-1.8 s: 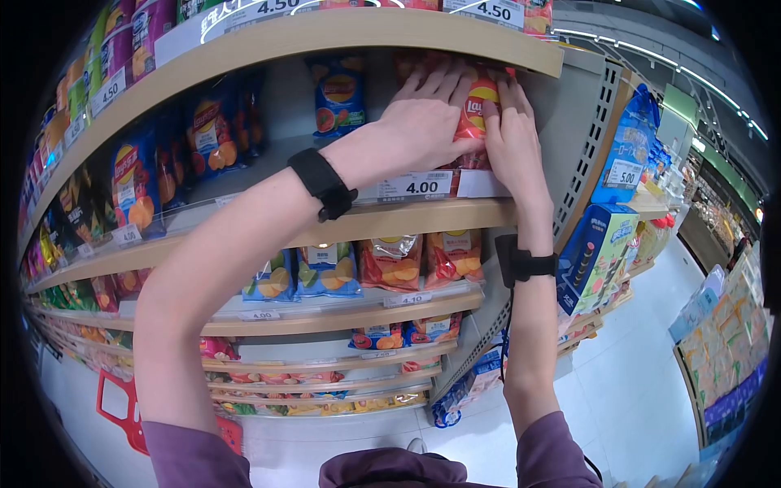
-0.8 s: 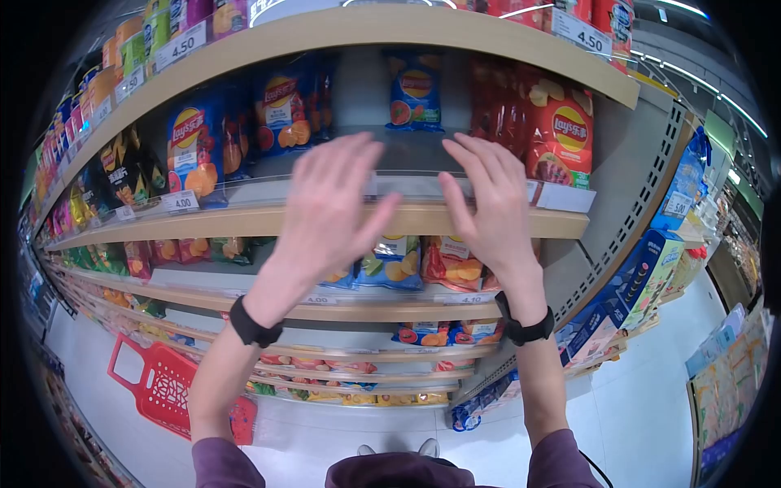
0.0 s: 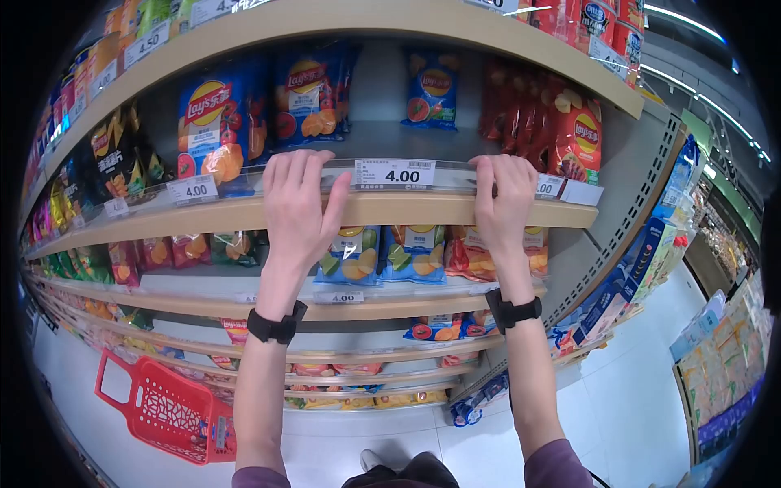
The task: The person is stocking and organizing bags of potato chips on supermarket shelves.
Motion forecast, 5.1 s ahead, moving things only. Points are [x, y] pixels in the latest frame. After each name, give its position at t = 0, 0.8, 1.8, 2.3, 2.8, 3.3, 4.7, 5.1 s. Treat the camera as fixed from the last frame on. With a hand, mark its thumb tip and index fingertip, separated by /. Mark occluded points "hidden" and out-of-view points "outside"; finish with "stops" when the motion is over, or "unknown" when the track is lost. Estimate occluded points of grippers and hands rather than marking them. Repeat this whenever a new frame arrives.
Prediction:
blue Lay's chip bags: hidden hidden [222, 427] [222, 427] [222, 427] [222, 427] [212, 429] [188, 425]
left hand: [344, 176]/[329, 160] [352, 473]/[339, 460] outside outside [156, 418]/[157, 419] [159, 419]/[162, 422] [208, 420]/[214, 427] [185, 423]/[184, 421]
right hand: [483, 163]/[481, 166] [447, 417]/[443, 407] outside [185, 439]/[187, 436] [182, 410]/[184, 412] [196, 427]/[198, 427] [213, 428]/[217, 425] [191, 425]/[201, 432]

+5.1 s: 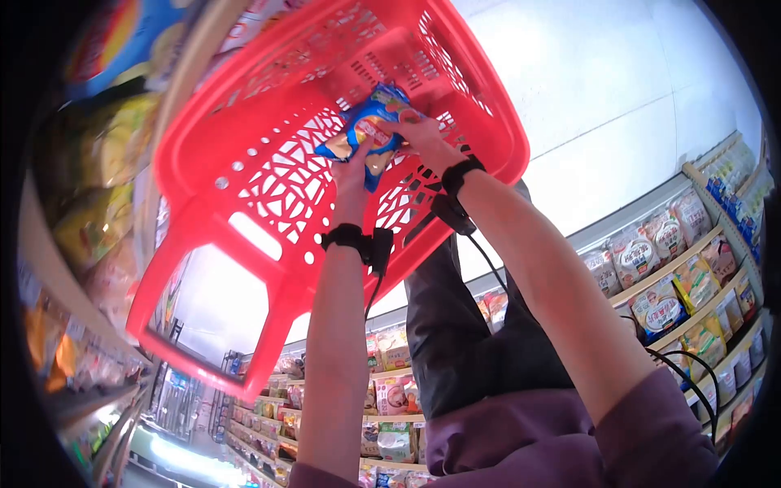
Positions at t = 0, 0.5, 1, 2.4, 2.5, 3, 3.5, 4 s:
blue Lay's chip bags: [370, 134] [380, 252] hidden hidden hidden hidden outside outside
left hand: [370, 137]/[354, 137] [401, 298]/[360, 249] outside outside outside outside outside outside
right hand: [379, 124]/[397, 116] [422, 281]/[376, 212] unknown

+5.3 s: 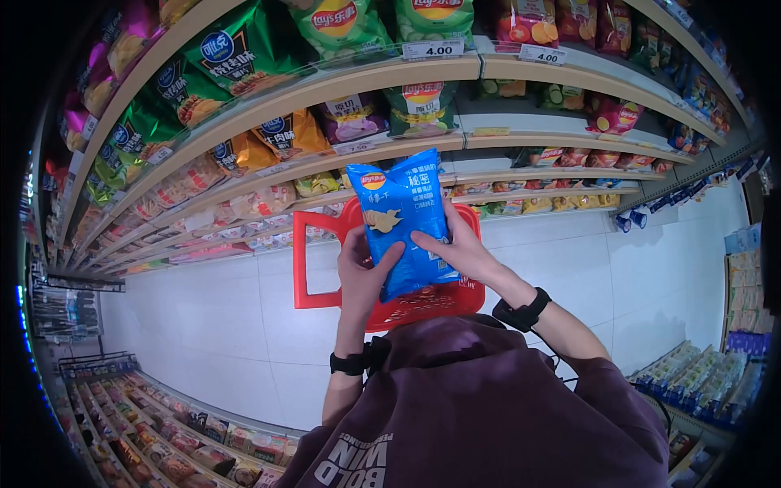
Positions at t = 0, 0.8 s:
blue Lay's chip bags: [404, 224] [415, 236]
left hand: [402, 247]/[378, 227] [432, 263]/[394, 230]
right hand: [415, 234]/[423, 200] [435, 208]/[407, 211]

